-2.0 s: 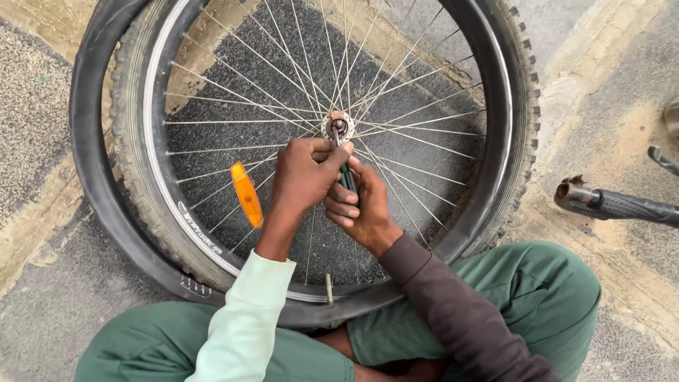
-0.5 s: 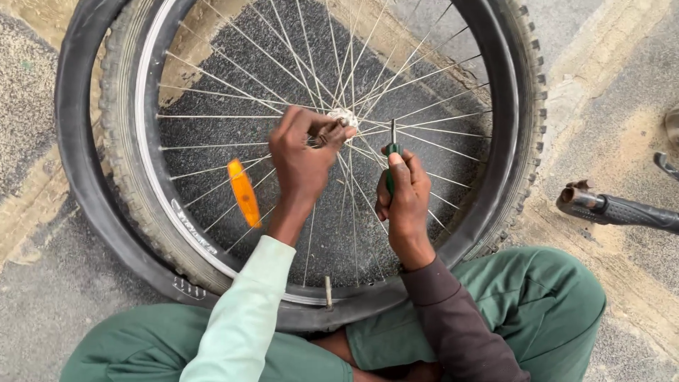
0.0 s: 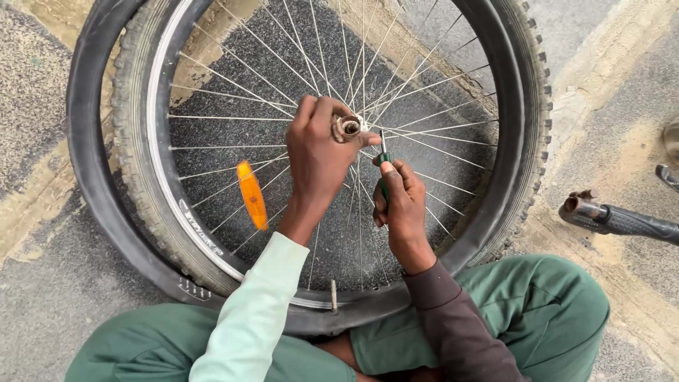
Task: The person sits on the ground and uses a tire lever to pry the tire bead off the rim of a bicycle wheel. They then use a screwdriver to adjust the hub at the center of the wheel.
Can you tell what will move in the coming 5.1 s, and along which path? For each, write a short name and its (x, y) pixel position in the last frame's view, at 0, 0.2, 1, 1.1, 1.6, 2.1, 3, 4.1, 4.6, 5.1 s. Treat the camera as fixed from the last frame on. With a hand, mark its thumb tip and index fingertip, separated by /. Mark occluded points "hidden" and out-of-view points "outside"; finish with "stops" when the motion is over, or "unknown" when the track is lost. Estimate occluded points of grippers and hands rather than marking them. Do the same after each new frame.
green-handled screwdriver: (385, 170) (386, 168) (370, 178) (369, 178) (365, 176) (365, 172) (371, 170) stops
left hand: (379, 133)/(346, 117) (378, 146)/(346, 119) (340, 144)/(356, 116) (341, 145)/(357, 117) (338, 139)/(359, 117) (343, 142)/(360, 118) (344, 143)/(356, 114) (336, 139)/(356, 115) stops
right hand: (386, 164)/(374, 167) (385, 165)/(377, 170) (374, 165)/(357, 178) (373, 165)/(355, 178) (369, 163)/(347, 170) (362, 162)/(350, 175) (367, 159)/(356, 178) (366, 162)/(359, 179) (367, 163)/(358, 179) (371, 158)/(360, 179)

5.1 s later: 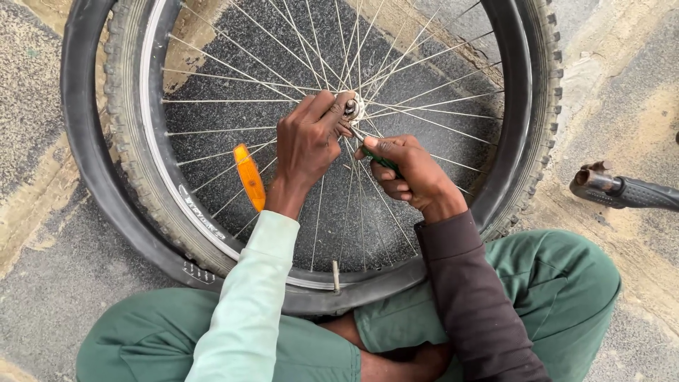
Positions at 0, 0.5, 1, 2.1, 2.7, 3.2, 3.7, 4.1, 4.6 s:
green-handled screwdriver: (373, 153) (377, 158) (377, 155) (369, 141) (368, 143) (356, 155) (378, 151) (393, 142) (366, 163)
left hand: (333, 118)/(352, 91) (338, 116)/(353, 89) (334, 115)/(351, 90) (335, 114)/(350, 84) (356, 124)/(358, 138) (355, 124)/(353, 138) (342, 133)/(349, 93) (348, 126)/(353, 87) (328, 117)/(359, 95)
right hand: (370, 137)/(359, 159) (370, 143)/(360, 162) (371, 138)/(361, 160) (355, 142)/(357, 154) (355, 143)/(360, 160) (363, 144)/(354, 161) (379, 142)/(372, 161) (388, 142)/(391, 164) (365, 146)/(367, 173)

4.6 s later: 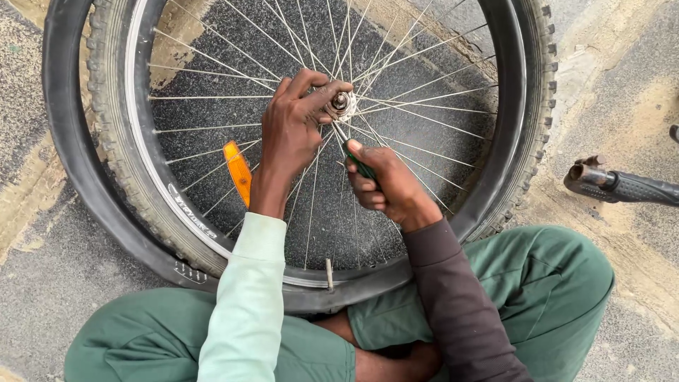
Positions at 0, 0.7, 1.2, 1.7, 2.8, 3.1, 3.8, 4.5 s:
green-handled screwdriver: (356, 159) (356, 157) (356, 156) (355, 155) (350, 153) (348, 150) stops
left hand: (318, 113)/(349, 90) (316, 113)/(347, 89) (316, 112)/(347, 90) (320, 116)/(348, 90) (327, 107)/(346, 84) (325, 111)/(346, 82) (319, 113)/(337, 78) (357, 130)/(345, 137)
right hand: (355, 141)/(357, 169) (356, 139)/(357, 167) (357, 138)/(356, 166) (358, 139)/(355, 166) (348, 140)/(350, 168) (342, 142)/(347, 170) (338, 140)/(349, 165) (350, 149)/(349, 159)

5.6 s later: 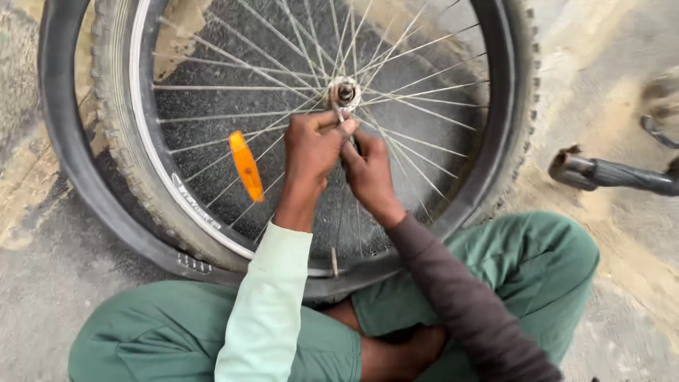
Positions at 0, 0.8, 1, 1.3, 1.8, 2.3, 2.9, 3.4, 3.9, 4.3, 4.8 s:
green-handled screwdriver: (348, 136) (364, 152) (365, 152) (363, 154) (363, 151) (361, 149) (350, 147) (355, 144) (357, 157) (370, 190) (372, 150)
rusty metal hub piece: (344, 92) (347, 101) (350, 99) (351, 99) (351, 97) (347, 97) (351, 101) stops
left hand: (354, 126)/(350, 126) (334, 116)/(346, 87) (340, 114)/(344, 90) (339, 112)/(343, 94) (337, 112)/(343, 99) (339, 116)/(343, 104) (351, 125)/(337, 128) (361, 133)/(354, 137) (359, 126)/(347, 132) (329, 121)/(354, 70) (329, 117)/(352, 85)
right hand: (348, 137)/(349, 153) (363, 147)/(365, 169) (368, 141)/(370, 166) (366, 141)/(370, 168) (366, 138)/(370, 164) (363, 134)/(360, 158) (352, 140)/(353, 166) (353, 143)/(355, 164) (360, 147)/(357, 154) (371, 190)/(374, 207) (373, 149)/(361, 161)

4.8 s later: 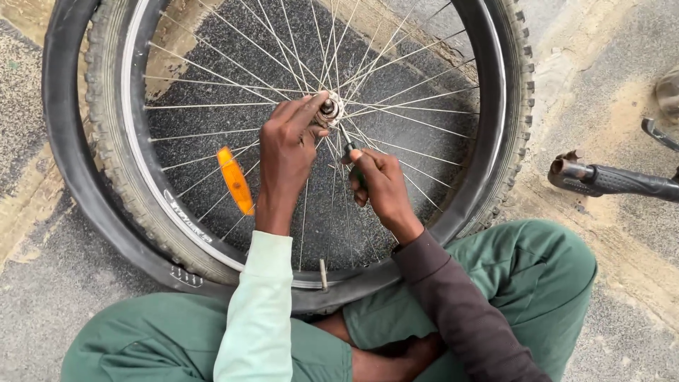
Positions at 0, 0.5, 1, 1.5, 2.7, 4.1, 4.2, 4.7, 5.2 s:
green-handled screwdriver: (352, 155) (350, 154) (354, 160) (348, 161) (344, 143) (342, 140) (345, 142) (344, 149) (349, 143)
left hand: (308, 124)/(327, 92) (312, 123)/(327, 92) (315, 123)/(327, 94) (312, 122)/(327, 93) (321, 124)/(321, 103) (325, 120)/(314, 101) (319, 126)/(311, 89) (326, 125)/(314, 104) (327, 127)/(332, 92)
right hand: (353, 153)/(342, 166) (353, 153)/(341, 167) (355, 147)/(342, 168) (339, 155)/(350, 142) (337, 142)/(341, 139) (348, 136)/(333, 146) (350, 136)/(333, 147) (342, 145)/(330, 156) (338, 146)/(346, 160)

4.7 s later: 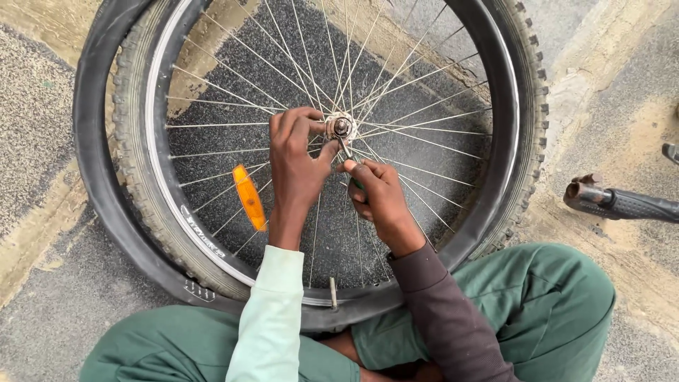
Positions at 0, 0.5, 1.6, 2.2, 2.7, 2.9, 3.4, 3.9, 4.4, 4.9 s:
green-handled screwdriver: (352, 168) (358, 161) (403, 140) (416, 124) (358, 138) (353, 130) (464, 128) (356, 138) (414, 142) (376, 131)
rusty metal hub piece: (339, 126) (339, 129) (328, 126) (335, 125) (334, 139) (333, 134) (332, 125) (329, 138) (324, 115) (331, 134)
left hand: (335, 144)/(324, 123) (336, 145)/(342, 113) (344, 136)/(332, 110) (347, 141)/(332, 114) (343, 144)/(330, 117) (343, 145)/(330, 118) (327, 139)/(333, 105) (328, 139)/(334, 112) (333, 137)/(329, 104) (328, 148)/(332, 127)
right hand: (350, 164)/(339, 174) (347, 164)/(354, 178) (406, 157)/(414, 136) (388, 158)/(394, 138) (368, 154)/(373, 149) (373, 153)/(375, 142) (443, 169)/(435, 141) (373, 167)/(386, 164) (391, 163)/(389, 156) (377, 158)/(374, 156)

